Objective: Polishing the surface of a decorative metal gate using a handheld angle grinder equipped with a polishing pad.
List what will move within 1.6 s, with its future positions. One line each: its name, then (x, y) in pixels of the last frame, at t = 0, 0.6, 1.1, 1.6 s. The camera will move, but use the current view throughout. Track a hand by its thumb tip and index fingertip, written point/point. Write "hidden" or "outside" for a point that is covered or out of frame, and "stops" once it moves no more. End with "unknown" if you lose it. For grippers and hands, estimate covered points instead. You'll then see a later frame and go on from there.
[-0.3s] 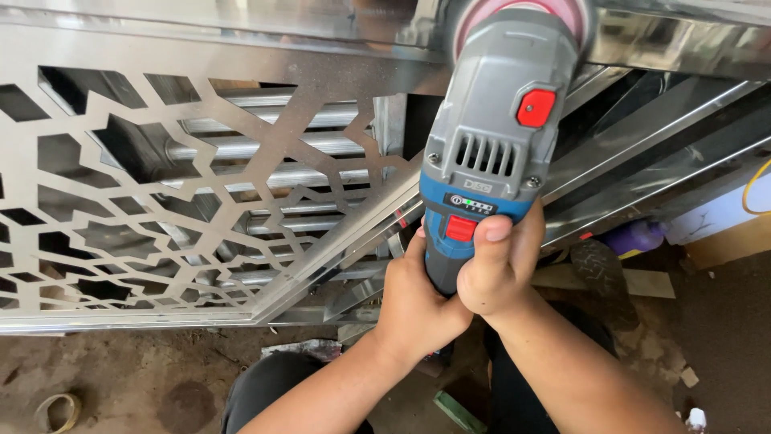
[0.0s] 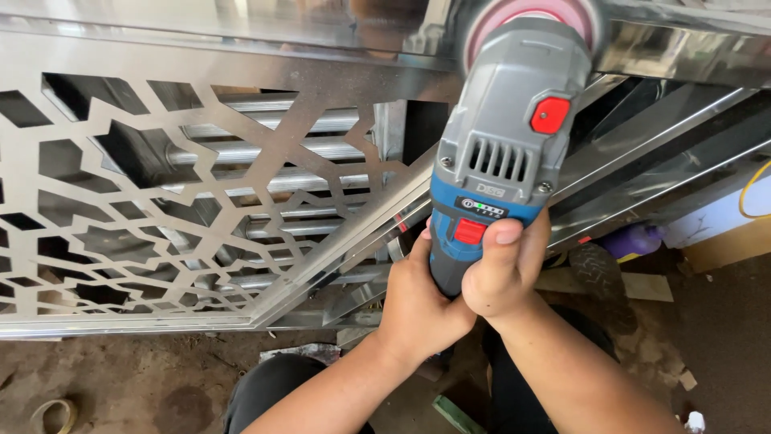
gray and blue angle grinder: (499, 160) (600, 167) (570, 197) (550, 165)
left hand: (485, 284)/(458, 259) (546, 281)/(514, 252) (516, 331)/(488, 266) (500, 302)/(468, 247)
right hand: (514, 215)/(528, 138) (597, 223)/(616, 149) (589, 258)/(517, 221) (564, 228)/(505, 192)

